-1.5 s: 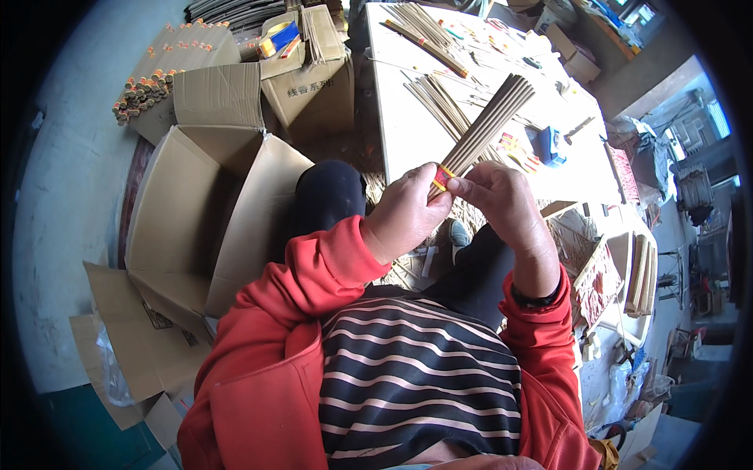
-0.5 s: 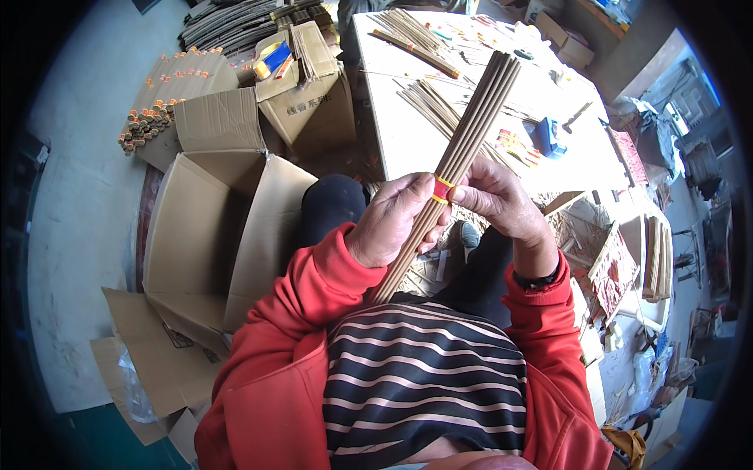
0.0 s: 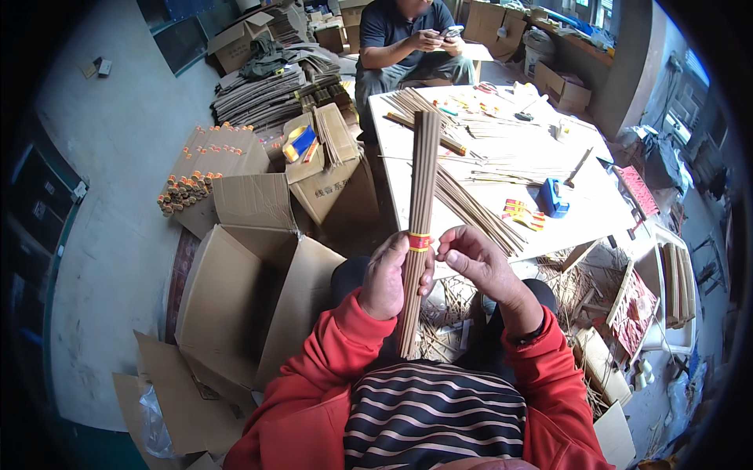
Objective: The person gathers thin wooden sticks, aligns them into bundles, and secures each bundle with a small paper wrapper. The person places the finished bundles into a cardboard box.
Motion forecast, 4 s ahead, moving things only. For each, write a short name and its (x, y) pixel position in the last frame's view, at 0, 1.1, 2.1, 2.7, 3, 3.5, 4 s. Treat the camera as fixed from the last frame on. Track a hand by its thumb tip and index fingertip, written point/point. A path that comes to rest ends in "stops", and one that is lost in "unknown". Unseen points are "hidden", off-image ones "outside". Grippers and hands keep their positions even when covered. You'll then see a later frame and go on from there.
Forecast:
wooden stick bundle with red wrapper: (419, 242) (381, 240) (350, 254) (340, 276) (341, 275) (340, 275) hidden
left hand: (395, 234)/(425, 238) (396, 233)/(398, 247) (351, 234)/(354, 244) (332, 254)/(338, 264) stops
right hand: (443, 261)/(439, 246) (410, 321)/(412, 315) (449, 295)/(443, 288) (473, 300)/(473, 305) (471, 302)/(473, 307) stops

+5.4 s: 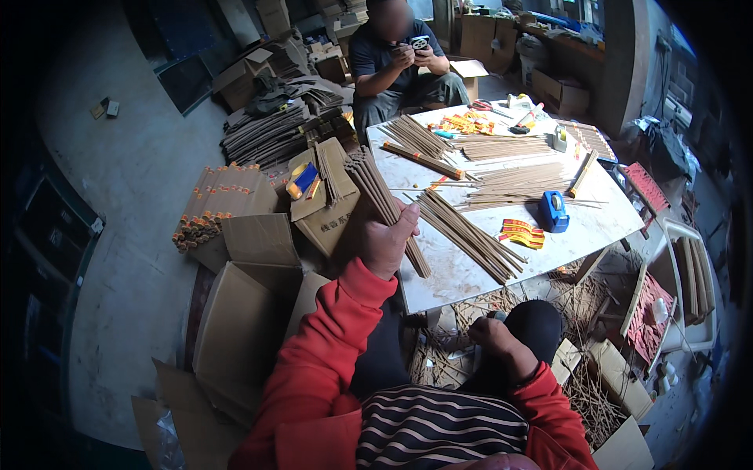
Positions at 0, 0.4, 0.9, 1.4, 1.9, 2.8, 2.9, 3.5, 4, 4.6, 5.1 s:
wooden stick bundle with red wrapper: (404, 234) (419, 235) (417, 241) (430, 277) (422, 317) (420, 311) (417, 310) (421, 237) (420, 231) (413, 231) (414, 231)
left hand: (416, 209)/(409, 215) (428, 196)/(420, 203) (425, 184)/(415, 189) (420, 208)/(409, 213) (388, 204)/(386, 212) (401, 237)/(388, 203) (402, 236)/(395, 203) (432, 166)/(421, 146) (436, 161)/(430, 162) (404, 151)/(424, 169) (408, 157)/(425, 167)
right hand: (470, 333)/(473, 333) (468, 334)/(471, 333) (468, 331)/(472, 330) (406, 283)/(422, 257) (393, 311)/(403, 309) (396, 294)/(404, 272) (393, 298)/(397, 271) (395, 227)/(401, 206) (400, 225)/(408, 207) stops

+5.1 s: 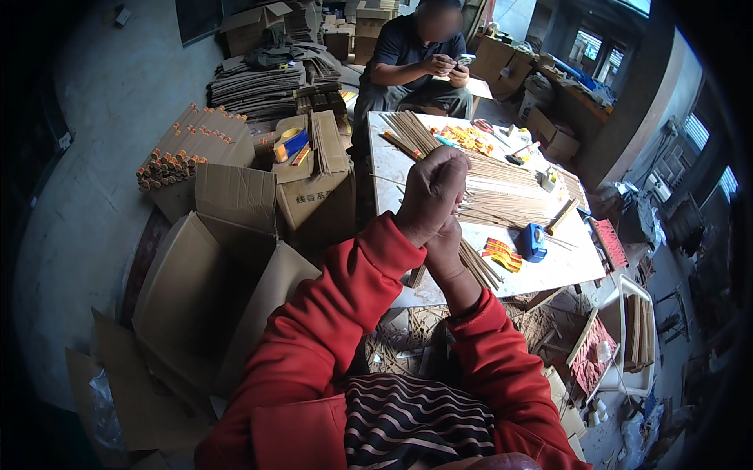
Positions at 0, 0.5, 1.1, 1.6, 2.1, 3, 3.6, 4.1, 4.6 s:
left hand: (461, 159)/(469, 174) (469, 159)/(479, 165) (463, 169)/(472, 175) (464, 186)/(461, 185) (461, 170)/(473, 178) (461, 166)/(474, 178) (461, 166)/(476, 177) (466, 178)/(474, 179) (461, 167)/(475, 175)

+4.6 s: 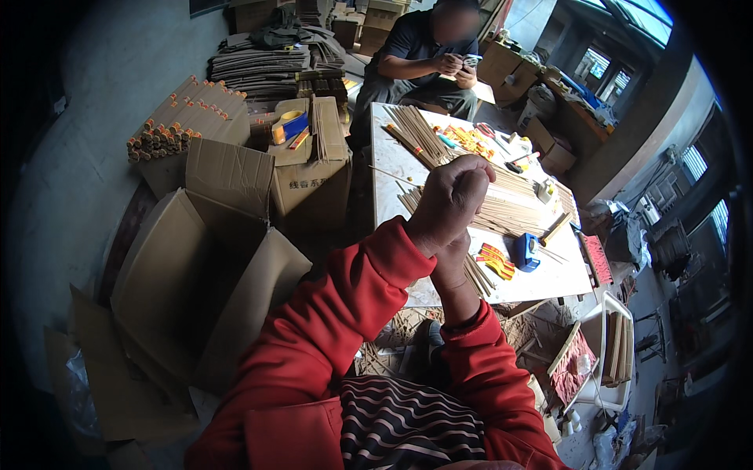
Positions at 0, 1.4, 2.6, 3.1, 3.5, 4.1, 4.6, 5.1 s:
wooden stick bundle with red wrapper: (438, 235) (437, 232) (440, 236) (438, 233) (442, 237) (438, 237) (447, 281) (444, 309)
left hand: (480, 172)/(491, 182) (480, 172)/(492, 183) (483, 175)/(494, 185) (484, 175)/(496, 185) (484, 176)/(496, 185) (483, 196)/(488, 183) (510, 227)/(495, 205) (488, 271)/(491, 250)
right hand: (413, 225)/(427, 210) (414, 223)/(427, 210) (415, 226)/(429, 209) (416, 225)/(429, 210) (417, 227)/(430, 210) (413, 224)/(424, 209) (414, 266)/(430, 250) (401, 301)/(413, 282)

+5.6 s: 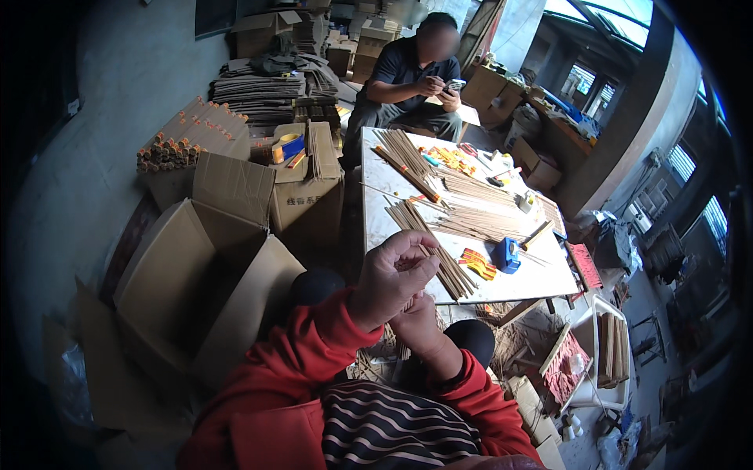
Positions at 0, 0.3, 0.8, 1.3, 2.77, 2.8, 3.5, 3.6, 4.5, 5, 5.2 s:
left hand: (438, 262)/(437, 248) (419, 246)/(422, 236) (382, 236)/(380, 195) (405, 270)/(397, 222) (449, 290)/(433, 264) (448, 287)/(431, 265) (432, 255)/(422, 245) (426, 248)/(417, 236) (428, 254)/(410, 228) (420, 241)/(418, 232) (413, 227)/(405, 216)
right hand: (378, 305)/(384, 288) (375, 307)/(380, 291) (384, 297)/(387, 285) (390, 294)/(395, 280) (401, 285)/(409, 274) (399, 286)/(406, 273) (389, 293)/(404, 270) (386, 301)/(396, 281) (384, 288)/(394, 270) (377, 305)/(383, 292) (383, 298)/(387, 289)

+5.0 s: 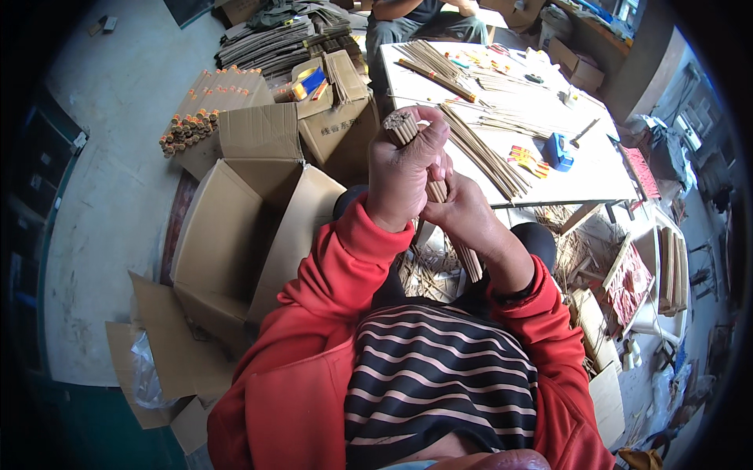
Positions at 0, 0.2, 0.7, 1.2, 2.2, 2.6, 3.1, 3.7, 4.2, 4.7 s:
wooden stick bundle with red wrapper: (445, 208) (444, 207) (435, 206) (440, 205) (438, 185) (431, 186) (431, 187) (435, 201) (437, 199) (411, 171)
left hand: (440, 125)/(438, 118) (430, 113)/(421, 105) (416, 98)/(409, 97) (427, 97)/(418, 89) (422, 97)/(411, 89) (412, 96)/(407, 92) (412, 92)/(406, 91) (413, 100)/(405, 99) (406, 93)/(400, 90) (348, 78)/(346, 86)
right hand: (415, 208)/(420, 194) (421, 201)/(425, 191) (411, 197)/(419, 184) (412, 195)/(413, 188) (428, 170)/(425, 188) (426, 175)/(418, 189) (420, 181)/(416, 182) (413, 202)/(421, 192) (407, 207)/(409, 185) (446, 225)/(435, 199)

